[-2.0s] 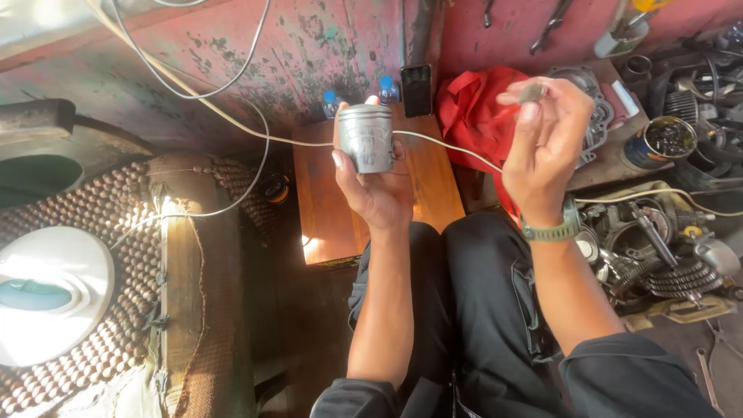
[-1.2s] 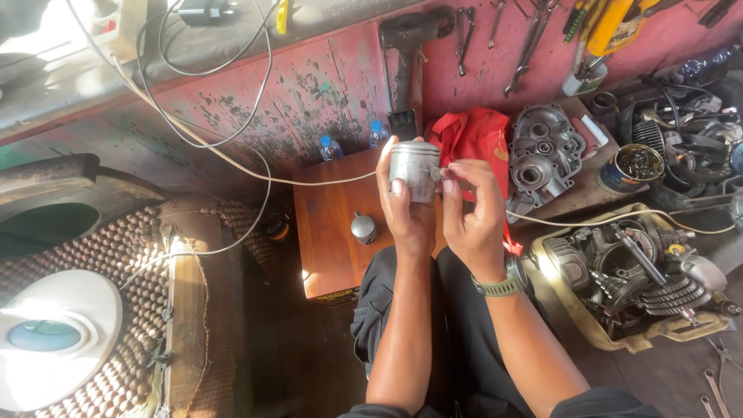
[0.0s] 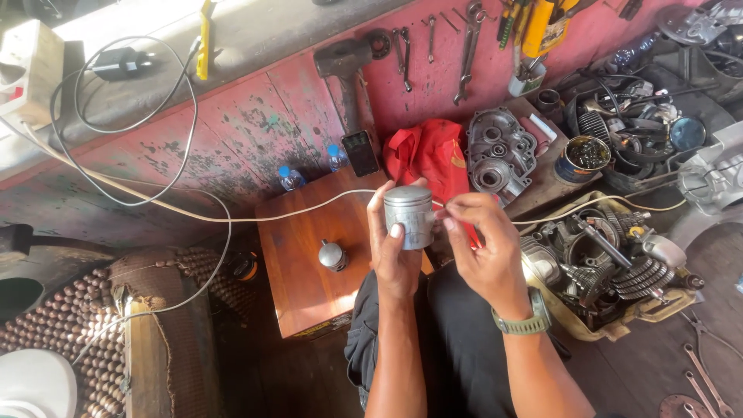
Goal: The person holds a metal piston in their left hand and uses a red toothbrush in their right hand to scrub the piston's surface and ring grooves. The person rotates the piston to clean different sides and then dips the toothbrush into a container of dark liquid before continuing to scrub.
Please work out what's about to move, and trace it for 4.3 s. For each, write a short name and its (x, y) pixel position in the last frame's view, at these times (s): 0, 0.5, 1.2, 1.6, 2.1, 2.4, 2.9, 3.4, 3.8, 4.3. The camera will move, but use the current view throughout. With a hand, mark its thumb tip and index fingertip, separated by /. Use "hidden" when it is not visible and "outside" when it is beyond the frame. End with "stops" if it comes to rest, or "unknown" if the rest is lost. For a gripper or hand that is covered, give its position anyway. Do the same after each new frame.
small folded piece of sandpaper: (438, 215) (428, 215) (427, 215) (428, 212) (424, 217) (424, 217) (420, 228) stops
left hand: (395, 228)/(386, 180) (385, 228)/(386, 184) (381, 227)/(386, 185) (380, 226)/(388, 185) (377, 228)/(386, 185) stops
right hand: (443, 216)/(445, 211) (436, 215)/(435, 208) (437, 216)/(436, 205) (438, 211)/(436, 202) (434, 217)/(433, 207) (434, 217)/(433, 205) (429, 226)/(428, 215) stops

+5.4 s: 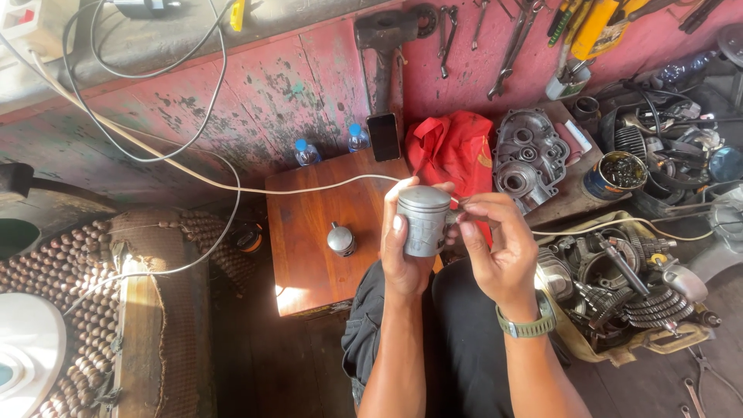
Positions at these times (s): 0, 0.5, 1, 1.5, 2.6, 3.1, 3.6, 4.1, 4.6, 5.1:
small folded piece of sandpaper: (453, 217) (450, 224) (449, 219) (448, 220) (446, 227) (454, 217) (438, 231) (447, 223) (447, 224) (444, 230)
left hand: (393, 220)/(411, 175) (394, 221)/(414, 175) (397, 222)/(412, 175) (373, 219)/(407, 175) (388, 213)/(409, 175) (382, 213)/(405, 176) (380, 213)/(401, 175) (378, 214)/(399, 176) (382, 214)/(402, 177) (385, 215)/(403, 176)
right hand: (461, 220)/(464, 209) (458, 228)/(463, 215) (457, 224)/(460, 211) (454, 224)/(459, 212) (451, 231)/(458, 217) (464, 221)/(464, 210) (452, 229)/(450, 222) (463, 222)/(460, 213) (458, 226)/(460, 214) (454, 232)/(455, 220)

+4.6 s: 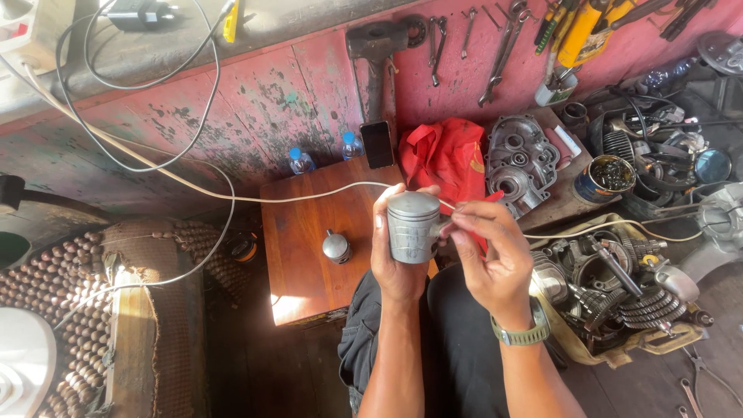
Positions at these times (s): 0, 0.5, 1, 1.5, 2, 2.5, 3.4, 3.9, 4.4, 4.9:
right hand: (451, 231)/(452, 219) (447, 236)/(448, 224) (453, 227)/(452, 216) (453, 229)/(453, 218) (451, 239)/(448, 225) (452, 232)/(450, 219) (450, 233)/(450, 221) (454, 229)/(451, 217) (445, 241)/(441, 230) (452, 231)/(450, 219)

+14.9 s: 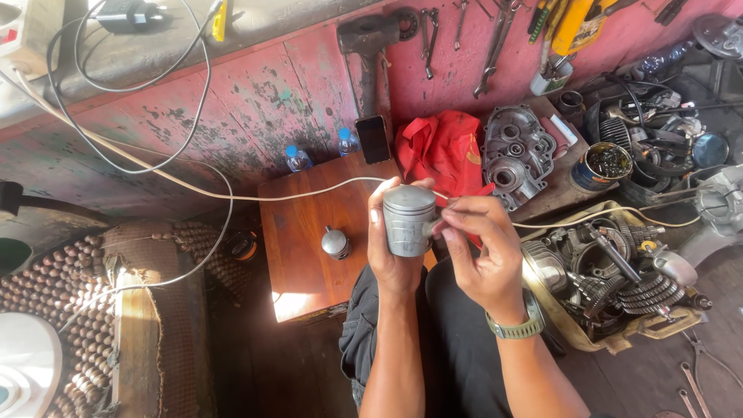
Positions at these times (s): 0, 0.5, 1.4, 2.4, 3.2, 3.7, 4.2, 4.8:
right hand: (444, 225)/(442, 216) (435, 233)/(434, 224) (431, 233)/(427, 222) (437, 229)/(432, 219) (431, 233)/(426, 222) (439, 224)/(436, 215) stops

